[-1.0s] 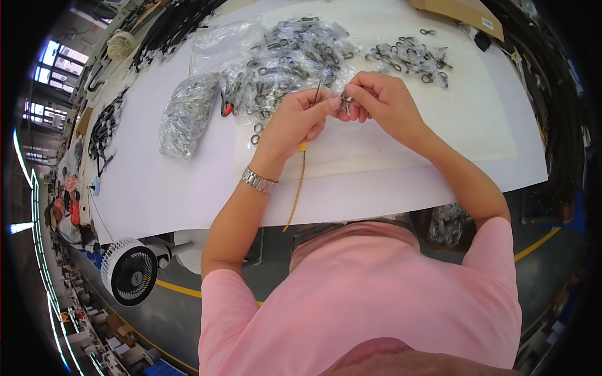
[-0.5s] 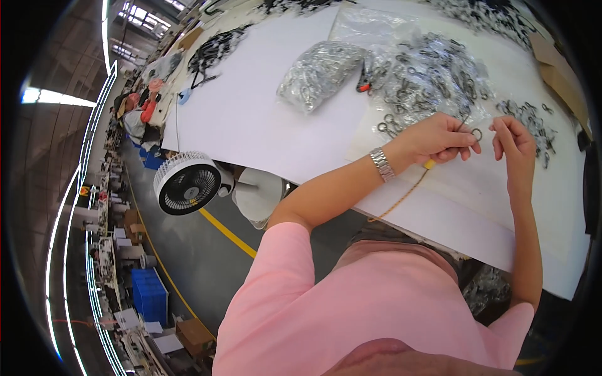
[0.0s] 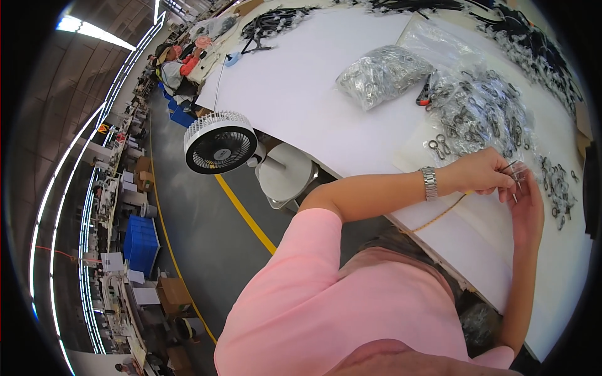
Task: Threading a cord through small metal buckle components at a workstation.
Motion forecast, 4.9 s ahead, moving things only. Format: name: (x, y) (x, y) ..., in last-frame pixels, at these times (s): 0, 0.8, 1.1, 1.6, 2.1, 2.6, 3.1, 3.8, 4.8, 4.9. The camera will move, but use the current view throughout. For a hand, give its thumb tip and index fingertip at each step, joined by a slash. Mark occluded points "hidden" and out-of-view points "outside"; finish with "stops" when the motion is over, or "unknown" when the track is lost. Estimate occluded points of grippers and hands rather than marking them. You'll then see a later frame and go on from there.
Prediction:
yellow-handled awl with cord: (480, 184) (476, 169) (474, 167) (469, 166) (477, 173) (476, 170) (479, 169) (469, 165) (474, 158) (470, 147)
metal swivel clasp: (515, 175) (496, 154) (495, 161) (500, 164) (504, 165) (495, 175) (495, 171) (495, 166) (527, 159) (531, 158)
small clear plastic sleeve: (518, 179) (515, 170) (513, 171) (512, 169) (513, 165) (511, 167) (501, 159) (503, 162) (534, 158) hidden
left hand: (511, 183)/(508, 191) (505, 160)/(505, 172) (503, 157)/(507, 158) (504, 163)/(499, 164) (512, 164)/(503, 172) (506, 159)/(505, 166) (506, 169)/(503, 169) (500, 166)/(503, 175) (503, 156)/(508, 156) (500, 143)/(503, 149)
right hand: (531, 173)/(519, 167) (530, 172)/(518, 166) (526, 173)/(515, 166) (524, 173)/(514, 164) (520, 172)/(512, 161) (511, 174)/(504, 161) (504, 179)/(501, 179) (507, 181)/(500, 189) (536, 171)/(529, 172) (547, 170)/(538, 165)

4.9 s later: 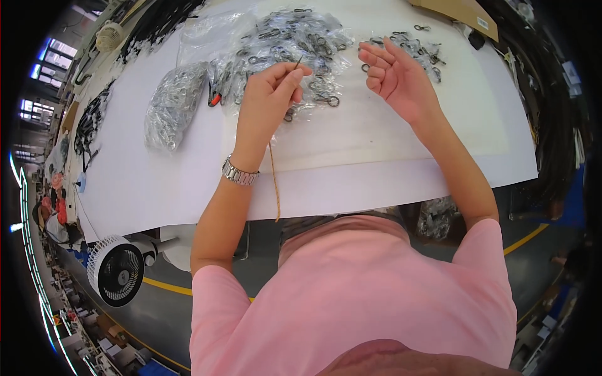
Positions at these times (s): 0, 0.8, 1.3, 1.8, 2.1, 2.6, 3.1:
yellow-handled awl with cord: (277, 102) (286, 117) (288, 120) (298, 123) (304, 130) (302, 125) (294, 118)
metal swivel clasp: (356, 53) (375, 22) stops
metal swivel clasp: (328, 101) (331, 91) (327, 84) (337, 91) (337, 102) (333, 88) (311, 75)
small clear plastic sleeve: (324, 100) (329, 95) (328, 93) (341, 91) (343, 80) (330, 76) (335, 82)
left hand: (303, 72)/(313, 73) (324, 93)/(326, 82) (322, 90)/(324, 106) (324, 90)/(332, 105) (333, 100)/(343, 110) (329, 92)/(339, 100) (311, 78)/(322, 76)
right hand: (377, 49)/(364, 52) (339, 102)/(337, 101) (339, 78)/(338, 87) (345, 73)/(347, 88) (348, 70)/(349, 75) (345, 72)/(328, 81) (354, 63)/(333, 71)

